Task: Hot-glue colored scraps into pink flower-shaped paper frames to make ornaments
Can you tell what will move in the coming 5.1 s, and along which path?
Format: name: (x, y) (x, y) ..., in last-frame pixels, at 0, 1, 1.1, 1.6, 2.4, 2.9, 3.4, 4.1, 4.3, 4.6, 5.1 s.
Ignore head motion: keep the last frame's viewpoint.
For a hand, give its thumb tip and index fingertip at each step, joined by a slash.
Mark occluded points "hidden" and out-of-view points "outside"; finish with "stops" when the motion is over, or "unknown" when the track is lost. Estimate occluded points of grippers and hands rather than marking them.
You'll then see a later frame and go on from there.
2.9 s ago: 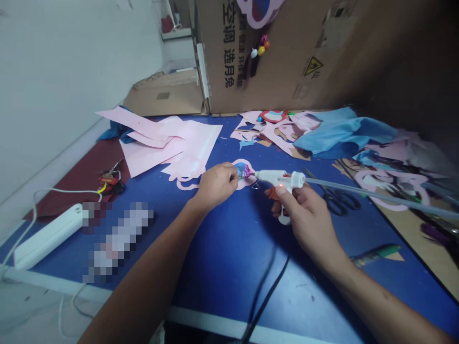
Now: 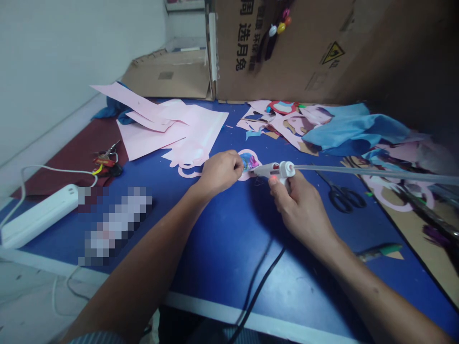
white hot glue gun: (276, 172) (307, 172) (307, 172) (308, 172) (306, 171) (305, 170) (306, 170) (308, 169) stops
left hand: (235, 168)/(240, 176) (237, 177)/(251, 175) (236, 178)/(252, 176) (233, 170)/(249, 168) (250, 190)/(253, 164) (249, 192)/(253, 168) (251, 194)/(255, 172) (240, 191)/(243, 172) (240, 193)/(243, 170) (241, 196)/(245, 172) (242, 190)/(243, 166)
right hand: (269, 175)/(273, 186) (298, 175)/(295, 192) (298, 174)/(295, 192) (298, 174)/(295, 190) (299, 174)/(293, 187) (299, 173)/(292, 186) (300, 172)/(293, 185) (301, 172)/(295, 187) stops

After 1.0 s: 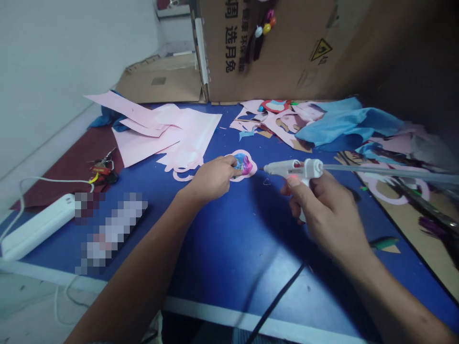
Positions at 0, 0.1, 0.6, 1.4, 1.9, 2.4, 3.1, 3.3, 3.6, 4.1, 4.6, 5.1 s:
left hand: (232, 178)/(246, 176) (231, 179)/(247, 177) (227, 171)/(244, 168) (245, 191)/(248, 165) (245, 193)/(248, 168) (246, 194)/(250, 172) (235, 192)/(238, 172) (235, 194)/(238, 171) (237, 197)/(240, 172) (237, 191)/(238, 166) (250, 190)/(248, 166) (249, 179)/(246, 160)

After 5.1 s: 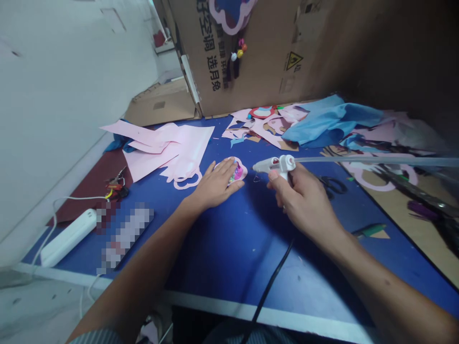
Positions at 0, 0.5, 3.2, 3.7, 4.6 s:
white hot glue gun: (276, 166) (276, 168) (264, 169) (275, 166) (282, 162)
left hand: (242, 182)/(239, 165) (241, 181)/(239, 163) (237, 185)/(244, 175) stops
right hand: (270, 170)/(271, 182) (270, 171)/(272, 181) (260, 172)/(264, 183) (266, 168)/(269, 183) (274, 162)/(273, 179)

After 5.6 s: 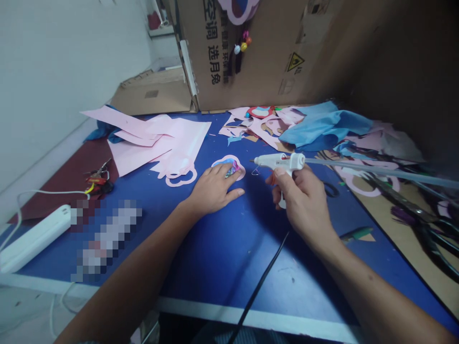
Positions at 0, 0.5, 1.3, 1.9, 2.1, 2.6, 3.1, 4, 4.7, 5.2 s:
left hand: (243, 191)/(242, 172) (243, 188)/(239, 168) (230, 182)/(228, 166) (236, 194)/(228, 169) (238, 193)/(229, 166) (242, 188)/(238, 170) (244, 192)/(238, 171) (241, 182)/(239, 163) (236, 187)/(233, 167) (246, 192)/(242, 169)

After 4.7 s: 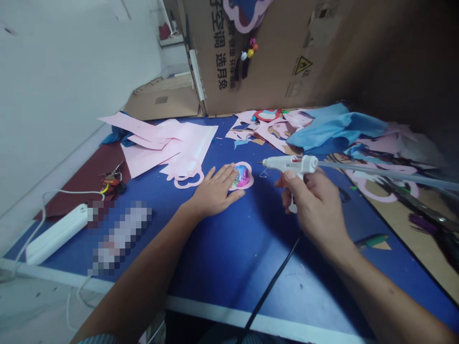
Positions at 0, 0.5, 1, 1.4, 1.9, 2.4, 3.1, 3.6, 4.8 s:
white hot glue gun: (293, 167) (290, 167) (290, 168) (290, 168) (288, 170) (288, 171) (286, 170) (278, 176) (276, 179)
left hand: (243, 190)/(240, 170) (253, 194)/(248, 171) (254, 197)/(249, 173) (232, 176)/(235, 164) (215, 174)/(230, 169) (214, 181)/(229, 183) (226, 179)/(239, 176) (241, 181)/(243, 186) (237, 181)/(243, 183)
right hand: (284, 167)/(279, 184) (281, 168)/(278, 185) (282, 168)/(278, 184) (282, 168)/(278, 185) (280, 172)/(278, 187) (280, 173)/(277, 188) (277, 173)/(277, 189) (269, 178)/(273, 190) (268, 180)/(271, 189)

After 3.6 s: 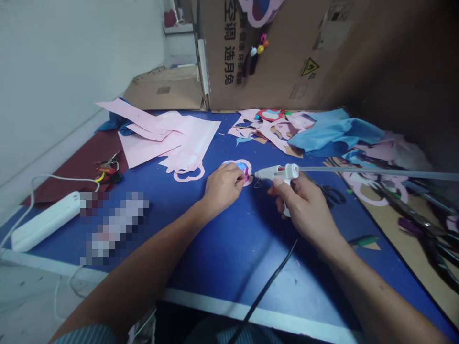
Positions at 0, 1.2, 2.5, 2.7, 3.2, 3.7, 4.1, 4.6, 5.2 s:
left hand: (241, 178)/(243, 183) (237, 177)/(243, 180) (239, 171)/(249, 173) (238, 171)/(248, 174) (238, 173)/(246, 175) (238, 174)/(247, 175) (238, 174)/(247, 174) (238, 174)/(247, 174) (238, 175)/(247, 170)

